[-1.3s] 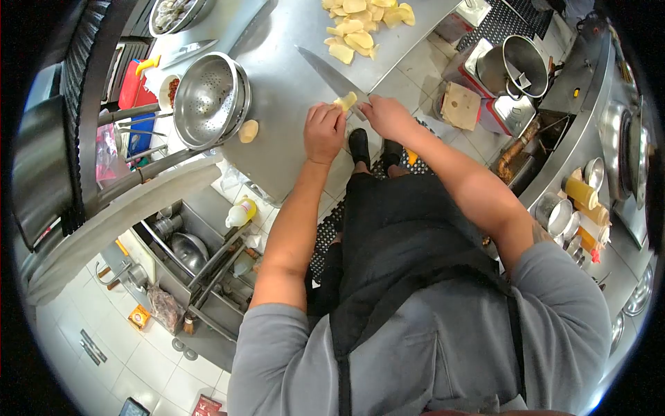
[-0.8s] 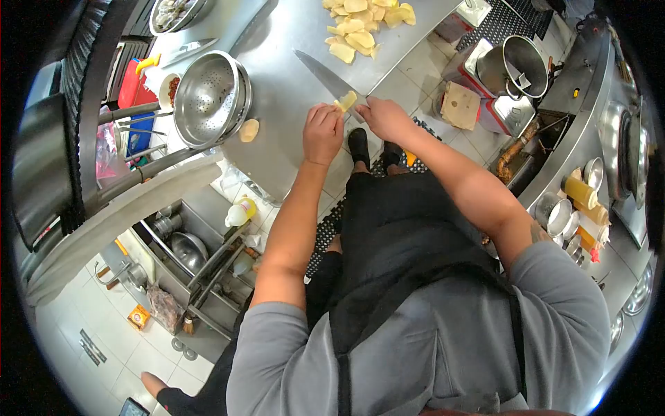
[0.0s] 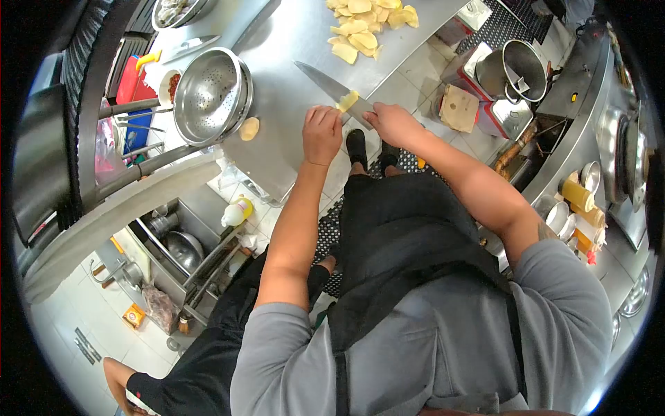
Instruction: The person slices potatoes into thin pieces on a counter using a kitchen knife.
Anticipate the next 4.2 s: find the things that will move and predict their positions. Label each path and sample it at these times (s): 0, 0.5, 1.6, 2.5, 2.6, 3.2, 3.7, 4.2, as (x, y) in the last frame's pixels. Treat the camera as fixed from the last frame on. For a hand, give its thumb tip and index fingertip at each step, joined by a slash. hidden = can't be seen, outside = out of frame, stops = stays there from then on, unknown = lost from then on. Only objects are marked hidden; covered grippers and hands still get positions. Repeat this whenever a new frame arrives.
large kitchen knife: (338, 92) (331, 92) (354, 77) (356, 81) (356, 81) (355, 84) (352, 83) (346, 82)
peeled potato chunk: (337, 109) hidden (349, 101) stops
left hand: (339, 115)/(339, 113) (334, 111)/(333, 107) (346, 110)/(343, 100) unknown
right hand: (363, 114)/(376, 118) (358, 111)/(368, 111) (376, 102)/(387, 111) (377, 105)/(388, 112) (377, 105)/(387, 112) (377, 108)/(387, 113) (373, 105)/(386, 113) (368, 104)/(380, 112)

